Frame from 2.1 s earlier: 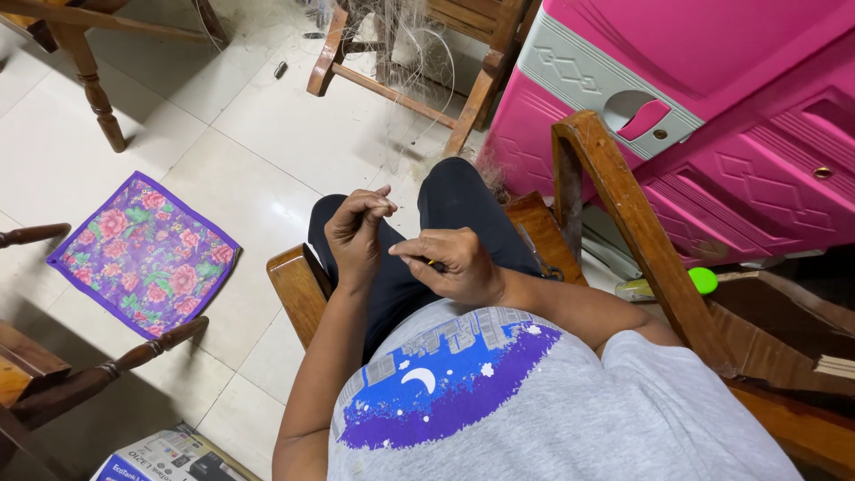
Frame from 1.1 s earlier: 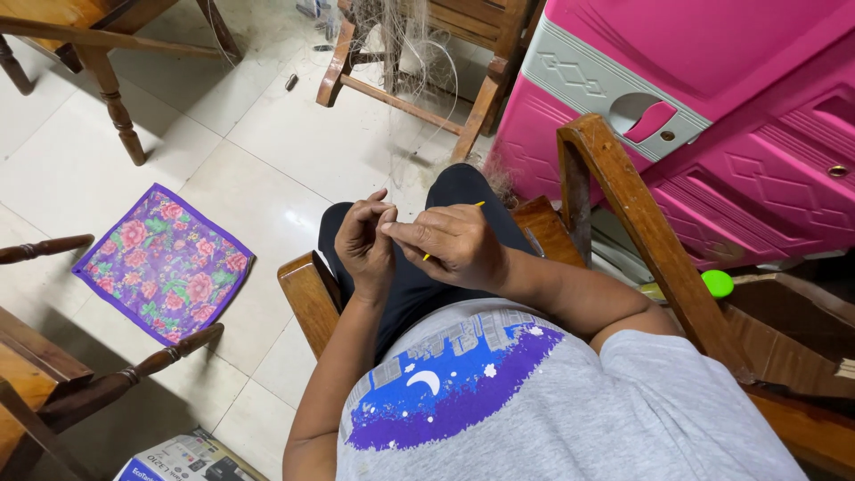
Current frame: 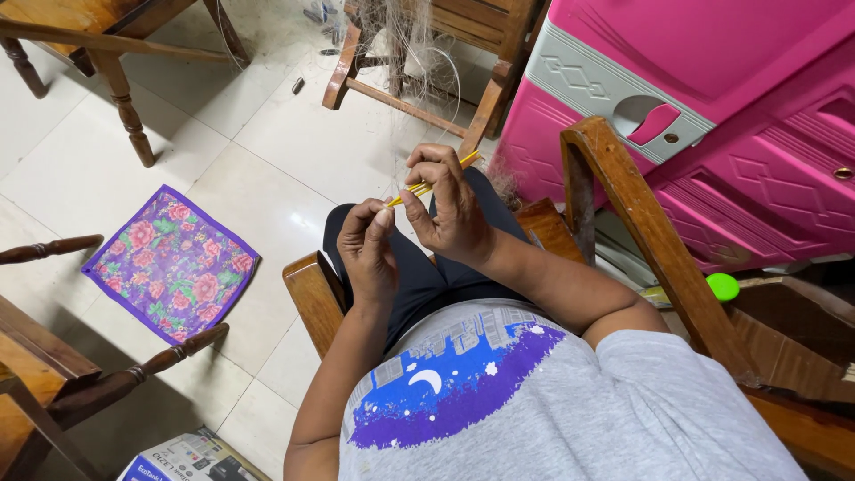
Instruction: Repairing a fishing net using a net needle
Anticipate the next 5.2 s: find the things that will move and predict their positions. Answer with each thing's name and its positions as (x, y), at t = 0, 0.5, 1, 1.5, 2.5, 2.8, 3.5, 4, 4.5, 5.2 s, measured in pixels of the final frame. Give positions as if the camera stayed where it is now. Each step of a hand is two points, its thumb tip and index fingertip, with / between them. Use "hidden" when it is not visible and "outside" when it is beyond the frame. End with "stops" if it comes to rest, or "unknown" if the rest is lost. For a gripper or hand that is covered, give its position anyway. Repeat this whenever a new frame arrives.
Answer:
yellow net needle: (430, 182) (421, 189) (428, 202) (435, 216) (501, 224) (478, 241) (456, 220) (429, 219) (430, 212) (431, 210)
left hand: (385, 210)/(386, 210) (400, 211)/(402, 211) (413, 214)/(414, 216) (410, 194)/(409, 191) (418, 209)/(420, 208) (421, 224)/(412, 204) (366, 238)/(392, 210) (366, 265)/(398, 205) (365, 258)/(404, 199) (344, 244)/(420, 215)
right hand: (405, 193)/(409, 183) (403, 202)/(413, 186) (404, 214)/(385, 192) (453, 316)/(424, 297) (440, 269)/(435, 271) (423, 285)/(408, 265) (442, 184)/(438, 210) (426, 224)/(416, 216) (427, 216)/(427, 210) (421, 213)/(426, 210)

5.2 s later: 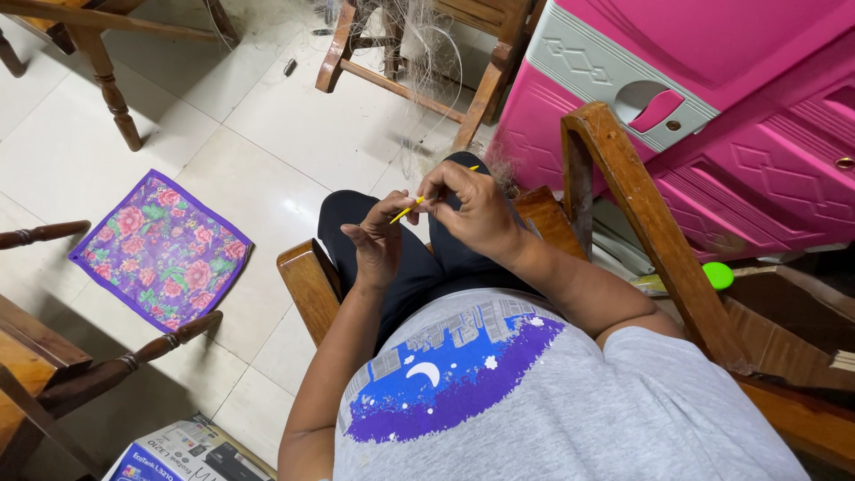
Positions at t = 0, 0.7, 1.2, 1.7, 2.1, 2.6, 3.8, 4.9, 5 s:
yellow net needle: (427, 198) (424, 241) (487, 202) (533, 224) (458, 240) (458, 172) (469, 222) (481, 203) (474, 201)
left hand: (338, 232)/(416, 202) (394, 206)/(409, 184) (388, 199)/(406, 183) (401, 193)/(403, 189) (392, 185)/(408, 200) (373, 192)/(411, 201) (377, 193)/(416, 200) (401, 204)/(410, 189) (406, 206)/(409, 184)
right hand: (417, 200)/(422, 197) (432, 254)/(428, 265) (489, 198)/(478, 201) (552, 243)/(549, 241) (454, 251)/(429, 258) (418, 181)/(420, 180) (449, 230)/(445, 214) (467, 180)/(453, 177) (472, 177)/(461, 177)

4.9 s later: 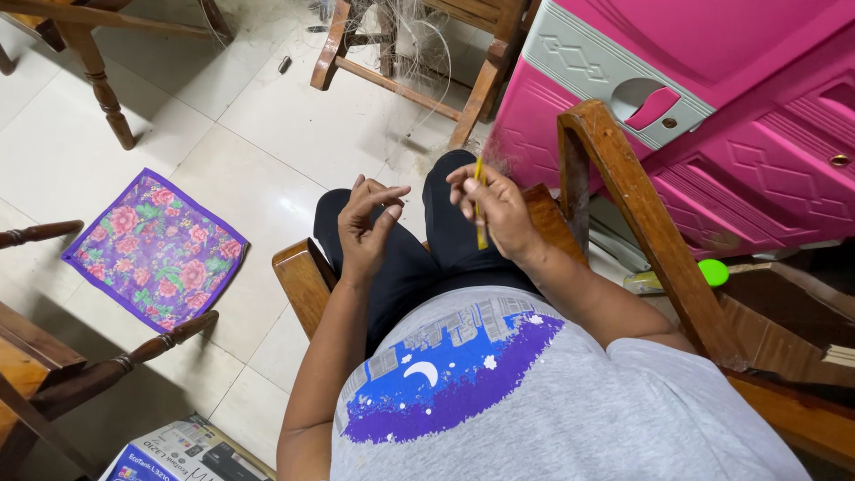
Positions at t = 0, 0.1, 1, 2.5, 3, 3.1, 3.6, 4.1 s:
yellow net needle: (480, 203) (472, 200) (409, 230) (404, 230) (395, 231) stops
dark metal scissors: hidden hidden hidden (545, 252) (563, 245) (558, 241) (484, 232) (451, 241)
left hand: (399, 204)/(408, 189) (405, 207)/(407, 184) (408, 203)/(416, 172) (403, 202)/(409, 174) (394, 200)/(399, 183) stops
right hand: (465, 180)/(451, 177) (470, 176)/(459, 176) (429, 221)/(425, 220) (564, 270)/(563, 262) (560, 265)/(567, 265) (558, 254)/(559, 255) (513, 270)/(508, 263) (481, 271)/(479, 274)

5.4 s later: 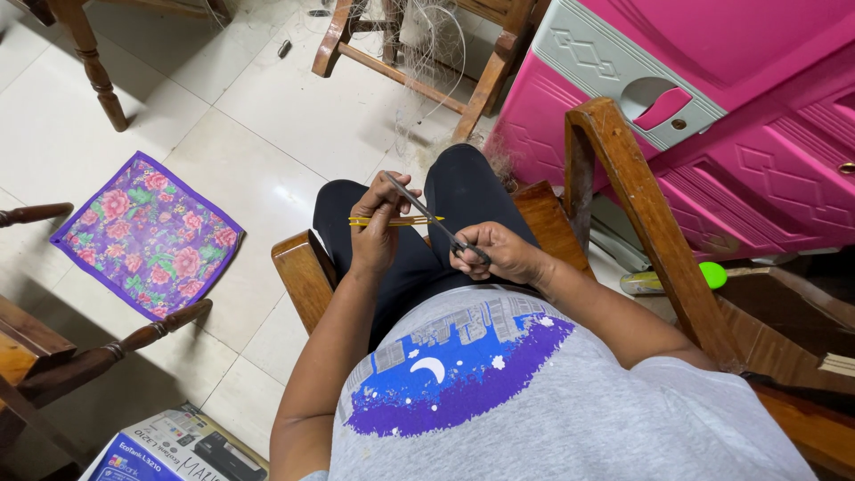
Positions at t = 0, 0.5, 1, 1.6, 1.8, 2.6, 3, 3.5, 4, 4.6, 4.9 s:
yellow net needle: (394, 220) (394, 218) (395, 222) (415, 213) (489, 194) (458, 254) (456, 252) (455, 252) (458, 251) (467, 209) (465, 207)
dark metal scissors: (438, 224) (542, 210) (548, 229) (557, 260) stops
translucent fishing net: (422, 56) (416, 49) (419, 55) (421, 51) (426, 50) (453, 49) (443, 46) (437, 48) (441, 49) (455, 53) (458, 54)
left hand: (399, 191)/(409, 175) (393, 187)/(400, 159) (391, 190)/(398, 160) (393, 195)/(404, 164) (393, 201)/(395, 160) outside/(474, 470) outside outside (403, 277)/(405, 286) (416, 195)/(413, 193) (423, 201)/(419, 198)
right hand: (458, 257)/(468, 261) (554, 232)/(561, 225) (523, 227)/(527, 226) (450, 202)/(430, 193) (523, 175)/(498, 180) (452, 231)/(449, 250) (453, 227)/(452, 247) (451, 227)/(451, 247) (450, 228)/(447, 247) (433, 204)/(435, 185) (427, 197)/(429, 189)

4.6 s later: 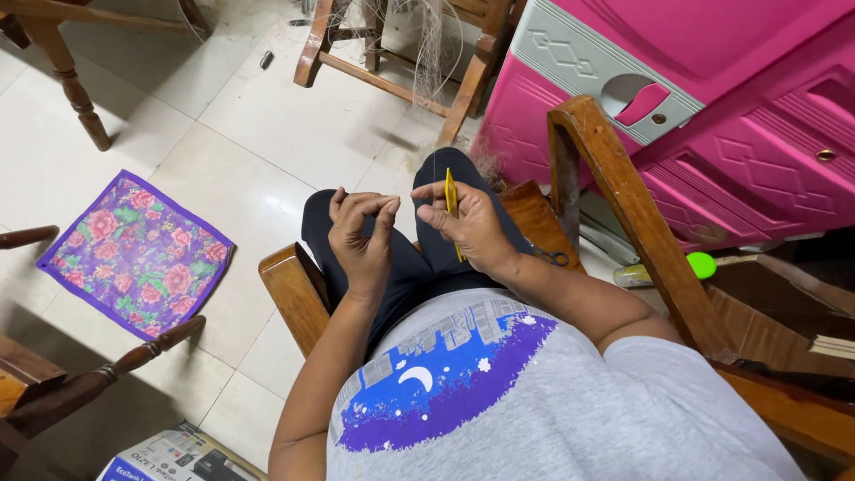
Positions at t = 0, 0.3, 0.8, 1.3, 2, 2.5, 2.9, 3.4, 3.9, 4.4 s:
yellow net needle: (453, 211) (451, 209) (451, 204) (450, 198) (437, 182) (409, 207) (404, 220) (466, 209) (432, 208) (437, 201)
translucent fishing net: (432, 56) (434, 57) (422, 58) (431, 60) (428, 60) (431, 56) (423, 59) (381, 65) (398, 71) (410, 71)
left hand: (399, 200)/(396, 198) (407, 205)/(402, 203) (385, 200)/(385, 196) (445, 262)/(393, 182) (389, 201)/(392, 204) (391, 199)/(395, 205) (401, 204)/(404, 208) (366, 195)/(368, 199) (364, 213)/(360, 219) (375, 216)/(366, 206)
right hand: (417, 207)/(419, 189) (411, 201)/(414, 192) (417, 198)/(421, 194) (416, 212)/(418, 207) (442, 188)/(433, 179) (411, 200)/(405, 201) (400, 223)/(401, 208) (465, 200)/(466, 194) (400, 217)/(398, 206) (399, 208)/(398, 201)

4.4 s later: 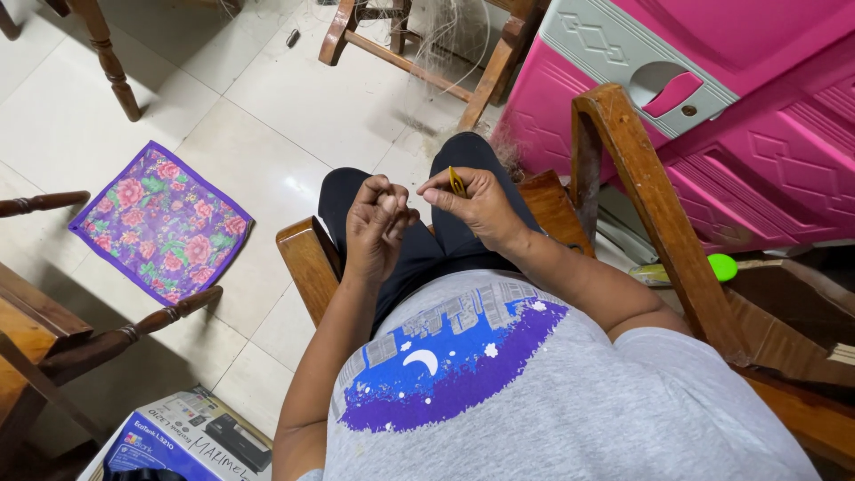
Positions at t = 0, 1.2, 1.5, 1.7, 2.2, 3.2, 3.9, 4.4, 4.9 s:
yellow net needle: (457, 184) (460, 198) (460, 192) (465, 192) (457, 197) (447, 202) (420, 163) (414, 183) (427, 167)
translucent fishing net: (438, 51) (438, 48) (437, 47) (440, 44) (439, 36) (434, 30) (423, 28) (438, 32) (433, 35)
left hand: (394, 197)/(386, 186) (392, 204)/(392, 207) (386, 197)/(383, 197) (389, 192)/(387, 192) (402, 187)/(393, 179) (401, 182)/(393, 179) (395, 177)/(395, 181) (410, 182)/(407, 182) (399, 183)/(397, 187)
right hand: (418, 190)/(418, 182) (422, 202)/(421, 199) (422, 197)/(421, 193) (423, 196)/(424, 189) (419, 206)/(416, 199) (412, 209)/(404, 199) (433, 154)/(419, 158) (417, 190)/(429, 171) (422, 179)/(447, 158)

